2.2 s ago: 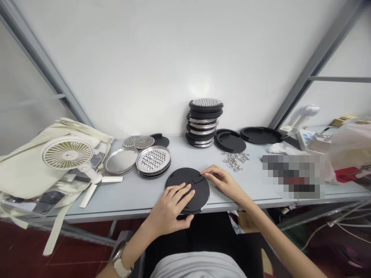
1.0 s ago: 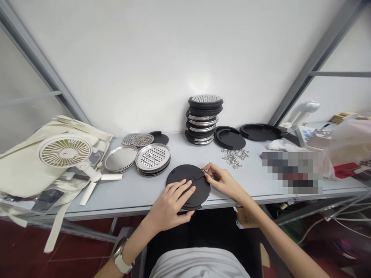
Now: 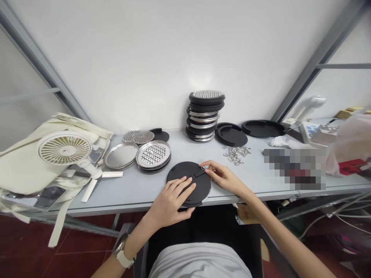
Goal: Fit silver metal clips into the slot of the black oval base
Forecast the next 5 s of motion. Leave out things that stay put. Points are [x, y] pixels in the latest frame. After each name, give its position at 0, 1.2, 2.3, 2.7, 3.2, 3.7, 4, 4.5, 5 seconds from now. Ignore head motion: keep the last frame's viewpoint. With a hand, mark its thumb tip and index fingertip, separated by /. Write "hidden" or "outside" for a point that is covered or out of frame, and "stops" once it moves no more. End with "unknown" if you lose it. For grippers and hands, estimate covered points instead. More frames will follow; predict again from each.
black oval base: [188, 184] [202, 162] [200, 165] stops
silver metal clip: [204, 168] [217, 157] [215, 156] stops
left hand: [190, 206]/[196, 185] [203, 176]/[210, 162] [213, 158]/[215, 152] [213, 157]/[215, 153] [213, 156]/[215, 149] [213, 156]/[216, 153] stops
right hand: [206, 170]/[201, 167] [220, 154]/[221, 160] [216, 155]/[219, 162] stops

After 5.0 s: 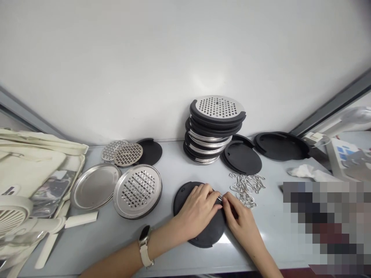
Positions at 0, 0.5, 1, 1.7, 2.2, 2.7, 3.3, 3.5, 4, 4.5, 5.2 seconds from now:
black oval base: [199, 214] [199, 215] [199, 214] [199, 213] [199, 214] [198, 213] [191, 205] stops
silver metal clip: [220, 198] [220, 201] [221, 201] [220, 201] [219, 199] [220, 199] [208, 187] [209, 186] [209, 187] stops
left hand: [221, 207]/[222, 198] [220, 205]/[221, 201] [219, 204]/[220, 202] [219, 204]/[220, 202] [220, 206]/[218, 199] [219, 205]/[219, 198] [208, 193]/[209, 185] [207, 191]/[208, 185] [207, 192]/[207, 186] [207, 194]/[205, 189] [207, 194]/[206, 191]
right hand: [223, 199]/[225, 210] [223, 200]/[224, 210] [223, 200]/[225, 211] [222, 198]/[226, 211] [222, 199]/[227, 212] [221, 197]/[225, 209] [211, 185]/[214, 196] [210, 183]/[214, 195] [210, 183]/[215, 196] [208, 187]/[215, 197] [210, 189]/[217, 198]

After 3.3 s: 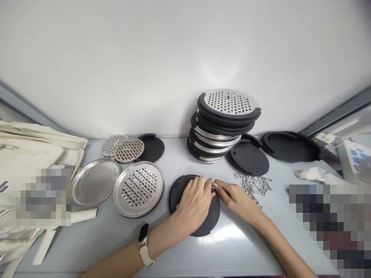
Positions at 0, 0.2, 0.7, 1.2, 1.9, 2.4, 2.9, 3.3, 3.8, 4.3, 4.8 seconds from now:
left hand: [213, 193]/[213, 185] [212, 192]/[212, 185] [212, 192]/[212, 186] [211, 195]/[209, 189] [212, 195]/[210, 192] stops
right hand: [216, 185]/[219, 197] [215, 184]/[218, 196] [215, 184]/[220, 197] [213, 187]/[219, 198] [215, 190]/[222, 199] stops

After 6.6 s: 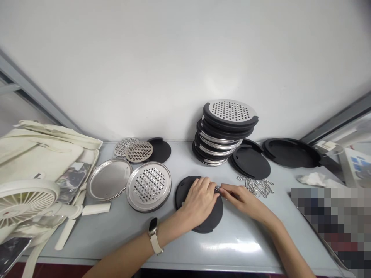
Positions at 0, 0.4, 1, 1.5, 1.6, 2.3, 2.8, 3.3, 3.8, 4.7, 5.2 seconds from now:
left hand: [217, 194]/[217, 190] [216, 194]/[217, 189] [217, 193]/[218, 190] [217, 193]/[217, 191] [218, 193]/[216, 190] [216, 193]/[218, 190] [217, 193]/[218, 190] [216, 192]/[222, 182] [218, 193]/[220, 186] stops

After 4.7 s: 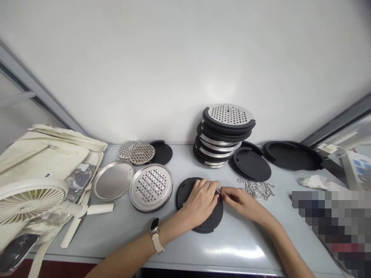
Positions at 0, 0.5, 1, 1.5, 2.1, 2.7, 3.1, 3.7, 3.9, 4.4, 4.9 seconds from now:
right hand: [222, 195]/[231, 204] [221, 191]/[225, 201] [219, 190]/[225, 201] [220, 189]/[223, 197] [220, 189]/[223, 195] [219, 189]/[224, 195] [220, 191]/[224, 195] [221, 190]/[225, 196] [221, 190]/[225, 197] [221, 190]/[228, 198] [221, 190]/[229, 199]

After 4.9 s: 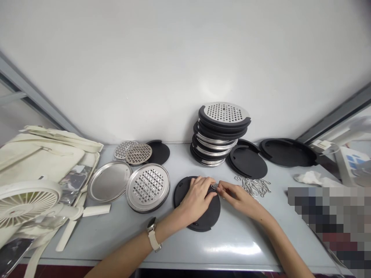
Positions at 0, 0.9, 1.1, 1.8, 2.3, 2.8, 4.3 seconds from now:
right hand: [218, 189]/[226, 198] [217, 187]/[219, 195] [217, 188]/[218, 195] [217, 187]/[216, 194] [217, 187]/[222, 196] stops

